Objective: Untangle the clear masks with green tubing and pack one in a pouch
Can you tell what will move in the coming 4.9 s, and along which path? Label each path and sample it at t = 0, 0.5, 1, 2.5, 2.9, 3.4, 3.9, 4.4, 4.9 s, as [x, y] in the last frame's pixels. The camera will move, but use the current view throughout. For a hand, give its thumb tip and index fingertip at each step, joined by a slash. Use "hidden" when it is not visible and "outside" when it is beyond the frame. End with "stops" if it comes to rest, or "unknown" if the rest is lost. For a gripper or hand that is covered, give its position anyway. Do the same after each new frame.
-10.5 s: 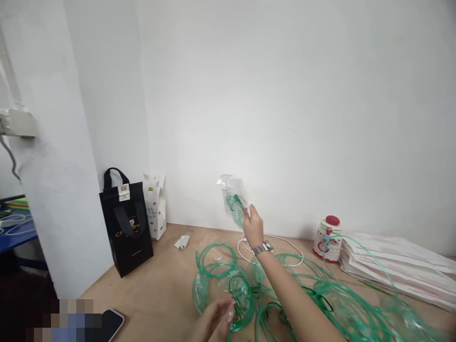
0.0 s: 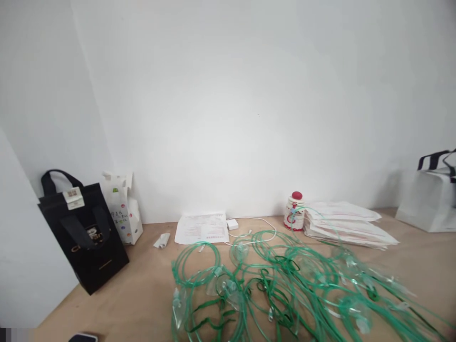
clear oxygen mask: [239, 252] [239, 252] [239, 252] [191, 248] [198, 247] [204, 241] [213, 238] [229, 268] [237, 239]
green elastic strap: [269, 294] [269, 294] [269, 294] [268, 294] [242, 270] [306, 266] [270, 276] [262, 279] [254, 283]

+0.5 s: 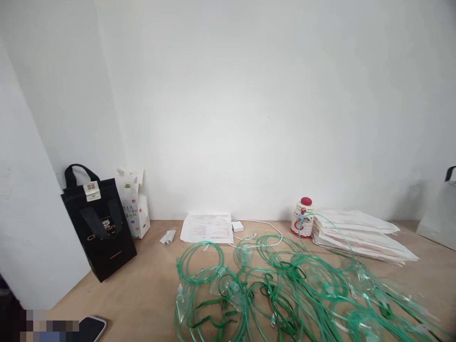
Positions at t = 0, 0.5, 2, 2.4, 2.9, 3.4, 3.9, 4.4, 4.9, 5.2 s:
clear oxygen mask: [243, 255] [245, 257] [198, 248] [205, 247] [211, 242] [220, 239] [236, 271] [244, 242] [217, 234] [224, 246]
green elastic strap: [272, 299] [272, 299] [273, 302] [248, 274] [316, 276] [278, 282] [269, 285] [261, 287] [259, 282] [265, 284]

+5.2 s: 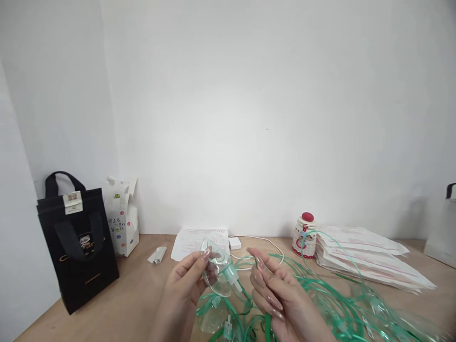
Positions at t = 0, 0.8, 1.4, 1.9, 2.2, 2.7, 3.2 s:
clear oxygen mask: [219, 269] [224, 266] [224, 283] [233, 274] [242, 274] [248, 270] [249, 270]
green elastic strap: [268, 325] [267, 311] [263, 326] [264, 328] hidden hidden hidden
left hand: [210, 252]/[214, 252] [213, 251]/[221, 252] [220, 255]/[221, 261] [241, 284]/[229, 255] [243, 290]/[237, 270] [249, 298]/[243, 264] [243, 293]/[247, 263]
right hand: [256, 261]/[248, 250] [253, 258]/[251, 268] [238, 274]/[237, 279] [243, 272]/[243, 282] [243, 277]/[242, 285] [255, 277]/[250, 281] [255, 282]/[252, 284]

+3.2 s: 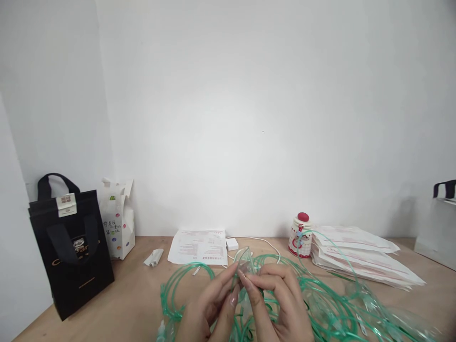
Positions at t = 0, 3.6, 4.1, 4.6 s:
clear oxygen mask: [244, 270] [244, 277] [239, 288] [229, 285]
green elastic strap: hidden hidden [275, 332] [263, 326]
left hand: [237, 292]/[242, 263] [236, 295]/[225, 259] [226, 280]/[220, 256] unknown
right hand: [250, 281]/[247, 284] [251, 292]/[243, 297] [265, 283]/[266, 291] [251, 283]/[254, 291]

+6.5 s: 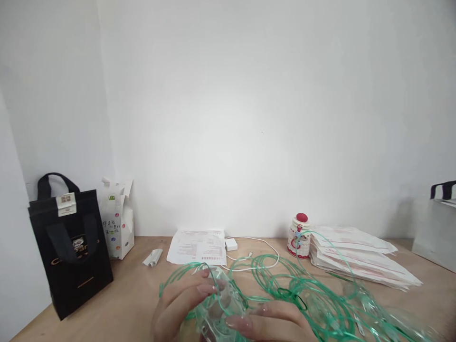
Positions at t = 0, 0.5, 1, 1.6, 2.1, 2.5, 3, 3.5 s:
clear oxygen mask: hidden hidden [225, 293] [228, 292] [227, 302] [227, 303] [248, 282] [206, 258]
green elastic strap: hidden hidden [285, 319] [269, 319] [269, 336] [268, 337] [276, 316] [288, 311]

